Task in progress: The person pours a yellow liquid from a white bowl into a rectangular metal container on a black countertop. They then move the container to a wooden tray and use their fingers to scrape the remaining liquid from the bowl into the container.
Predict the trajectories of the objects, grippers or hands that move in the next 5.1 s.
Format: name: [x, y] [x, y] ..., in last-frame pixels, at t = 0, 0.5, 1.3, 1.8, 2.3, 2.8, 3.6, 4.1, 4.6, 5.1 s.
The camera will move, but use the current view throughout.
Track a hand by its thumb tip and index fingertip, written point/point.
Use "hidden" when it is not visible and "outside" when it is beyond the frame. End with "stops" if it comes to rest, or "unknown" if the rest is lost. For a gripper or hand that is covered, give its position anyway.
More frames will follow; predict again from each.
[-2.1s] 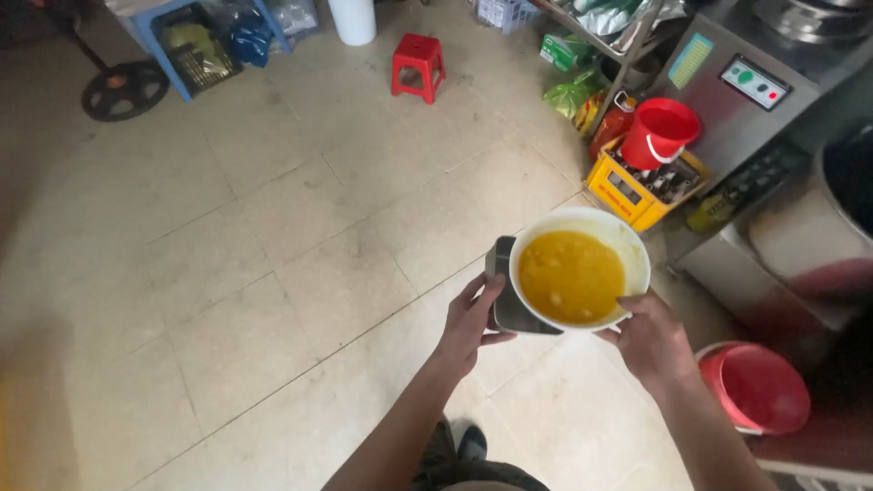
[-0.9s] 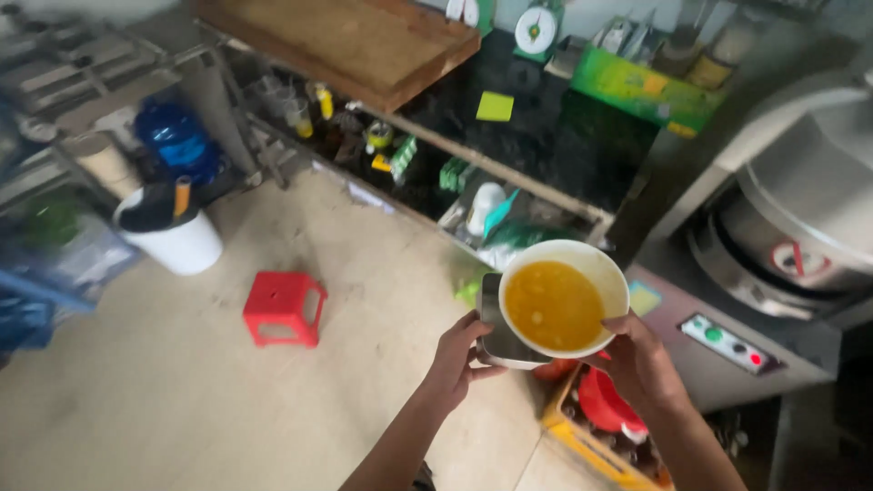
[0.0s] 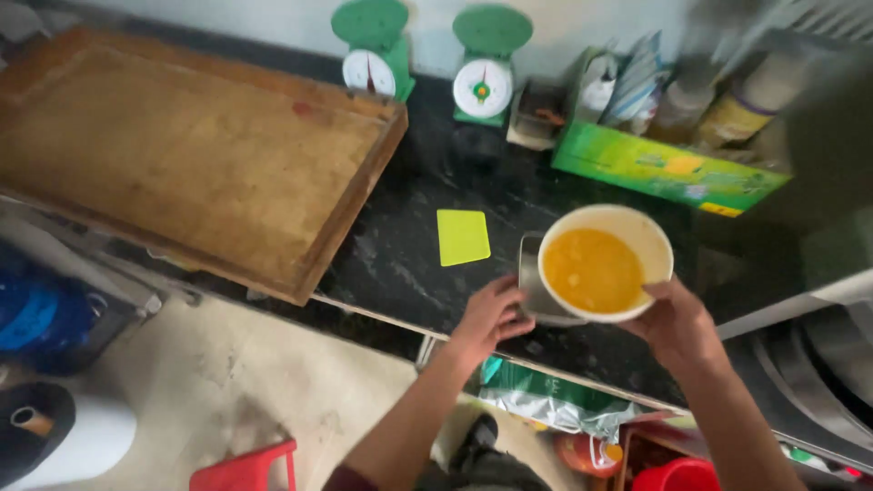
white bowl: [606, 263] [582, 186] [583, 155] [575, 155] [560, 167] [561, 155] [567, 149] [563, 145] stops
rectangular metal container: [540, 284] [527, 201] [539, 180] [542, 186] [544, 200] [553, 204] [554, 193] [561, 197] [556, 191] [556, 190]
left hand: [525, 292]/[522, 277] [512, 206]/[505, 207] [517, 185]/[517, 186] [520, 189]/[520, 189] [528, 202]/[523, 198] [532, 202]/[528, 195] [530, 194]/[532, 187] [539, 199]/[536, 192] [536, 190]/[537, 183] [537, 191]/[537, 181]
right hand: [650, 288]/[633, 258] [608, 199]/[608, 189] [593, 159]/[619, 151] [575, 155]/[623, 137] [562, 185]/[597, 136] [565, 182]/[580, 128] [566, 178]/[583, 123] [559, 179]/[574, 120] [570, 179]/[578, 123] [566, 175]/[579, 121]

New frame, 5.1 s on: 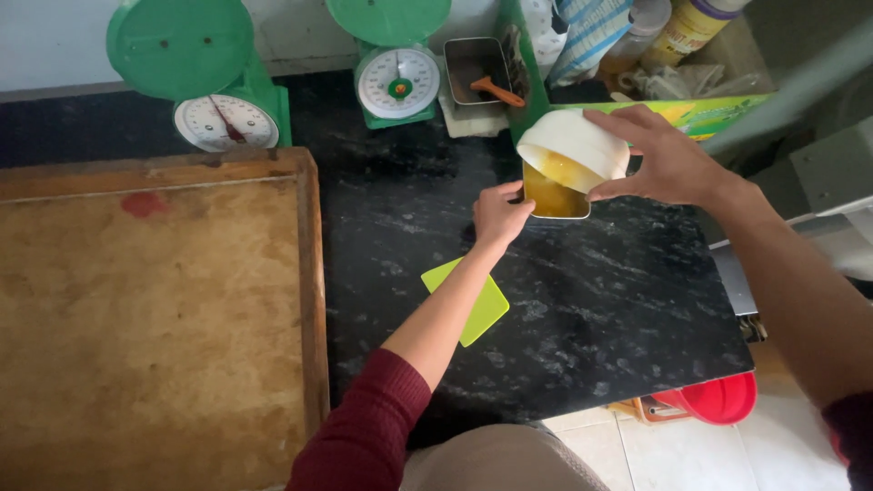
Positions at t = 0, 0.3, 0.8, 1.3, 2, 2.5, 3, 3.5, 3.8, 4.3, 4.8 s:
white bowl: [573, 150] [574, 151] [578, 151] [592, 143] [598, 143] [601, 142] [608, 142] stops
rectangular metal container: [555, 191] [557, 192] [565, 193] [565, 191] [564, 195] [570, 196] [580, 193] [586, 194] stops
left hand: [535, 201]/[522, 182] [537, 202]/[520, 179] [549, 209]/[535, 188] [541, 198]/[542, 172] [530, 201]/[531, 180] [547, 202]/[537, 187] [559, 212]/[544, 196] [571, 210]/[554, 195] [566, 206]/[551, 192] [563, 181]/[548, 174] [565, 195]/[545, 184]
right hand: [597, 198]/[584, 115] [597, 196]/[587, 115] [604, 196]/[586, 118] [624, 190]/[602, 113] [628, 188]/[614, 114] [631, 191]/[614, 116] [641, 188]/[620, 115] [649, 180]/[613, 117] stops

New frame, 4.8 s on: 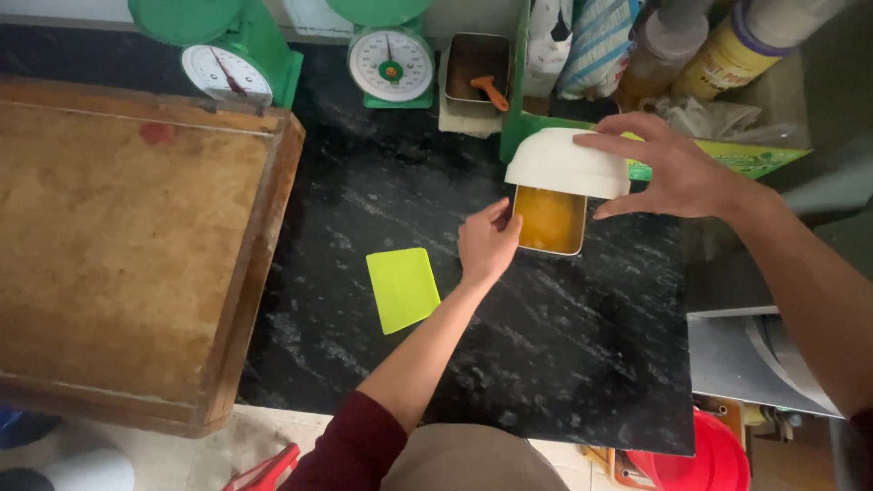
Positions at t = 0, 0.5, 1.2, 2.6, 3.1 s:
left hand: [521, 214]/[510, 199] [512, 184]/[513, 174] [517, 181]/[516, 175] [511, 198]/[503, 178] [485, 218]/[474, 197]
right hand: [608, 217]/[577, 141] [608, 217]/[579, 140] [607, 221]/[582, 138] [615, 231]/[611, 132] [646, 247]/[666, 147]

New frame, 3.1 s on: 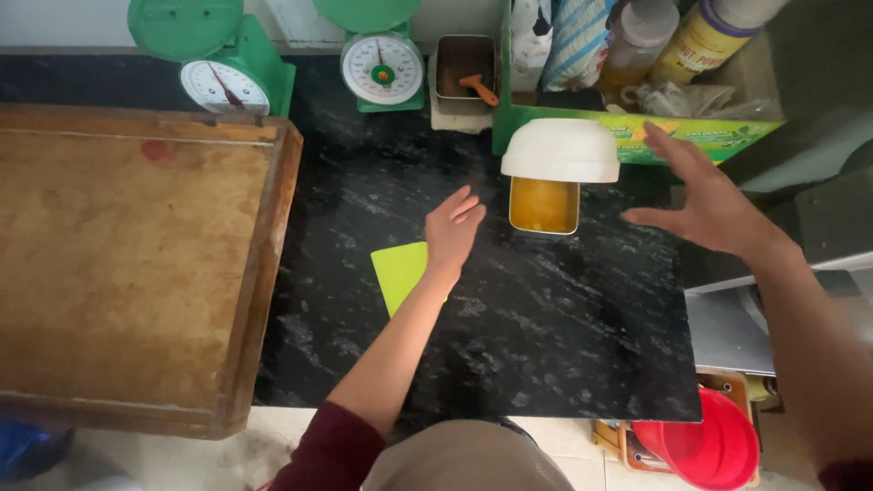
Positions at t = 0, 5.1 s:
left hand: [482, 206]/[470, 189] outside
right hand: [636, 219]/[647, 124] outside

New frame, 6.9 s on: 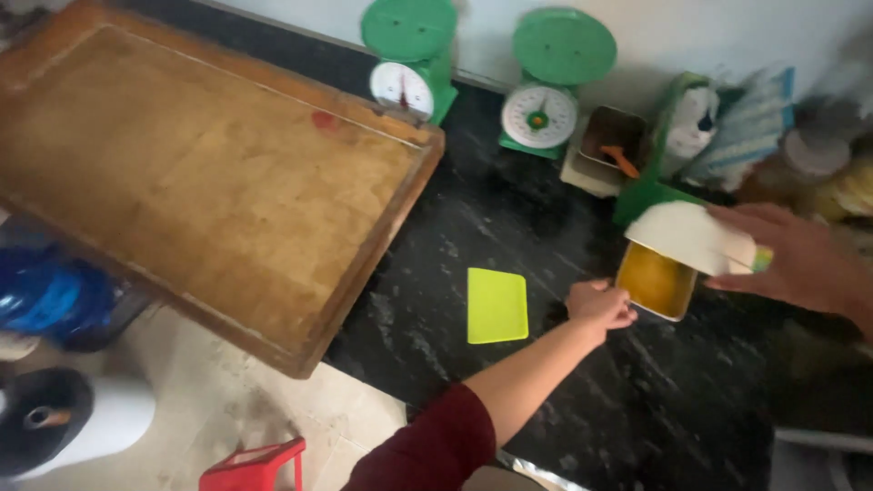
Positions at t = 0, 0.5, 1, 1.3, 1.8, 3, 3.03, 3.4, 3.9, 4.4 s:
white bowl: [689, 239] [640, 218] [250, 81] [168, 42] [190, 31] [202, 23] [202, 23] [206, 29] [209, 19] [208, 10]
rectangular metal container: [656, 280] [613, 272] [387, 163] [333, 144] [341, 142] [347, 135] [348, 136] [337, 132] [329, 126] [329, 126]
left hand: [621, 298]/[624, 288] [587, 278]/[589, 276] [375, 183]/[381, 186] [330, 168]/[344, 167] [340, 169]/[358, 159] [349, 162]/[360, 155] [349, 162]/[360, 155] [339, 143]/[349, 142] [338, 54]/[357, 57] [363, 48]/[375, 26]
right hand: [711, 286]/[708, 209] [679, 277]/[675, 199] [411, 152]/[412, 73] [343, 128]/[348, 66] [360, 118]/[371, 70] [368, 122]/[372, 63] [368, 122]/[372, 63] [373, 127]/[376, 69] [371, 126]/[387, 73] [369, 125]/[384, 72]

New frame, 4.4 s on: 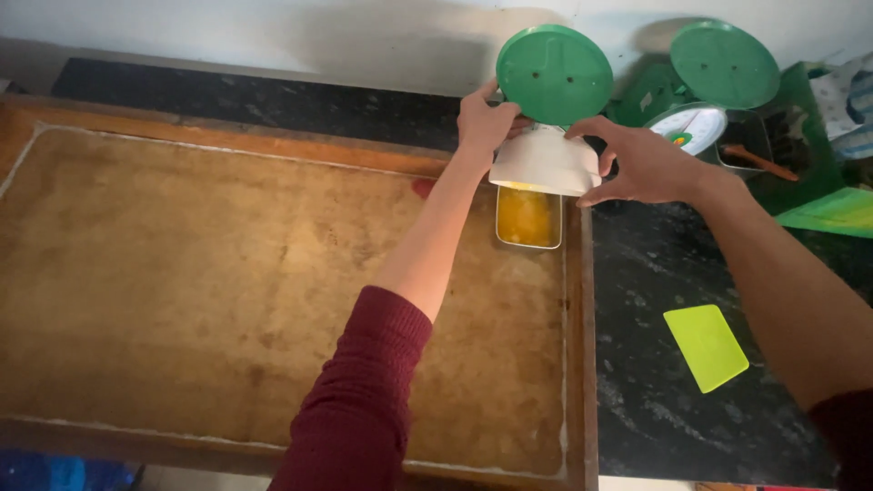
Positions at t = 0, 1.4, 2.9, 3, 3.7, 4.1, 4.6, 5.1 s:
white bowl: [546, 162] [553, 164] [553, 172] [553, 172] [556, 180] [568, 181] [576, 205] [556, 186]
left hand: [513, 111]/[501, 78] [511, 150]/[501, 146] [511, 146]/[504, 146] [507, 146]/[503, 147] [523, 133]/[514, 145] [523, 126]/[519, 134] [555, 146]/[552, 183] [516, 160]/[525, 188]
right hand: [580, 210]/[566, 139] [585, 206]/[582, 128] [578, 220]/[581, 136] [578, 221]/[583, 135] [583, 220]/[592, 132] [591, 222]/[608, 160] [627, 217]/[602, 224] [619, 238]/[623, 194]

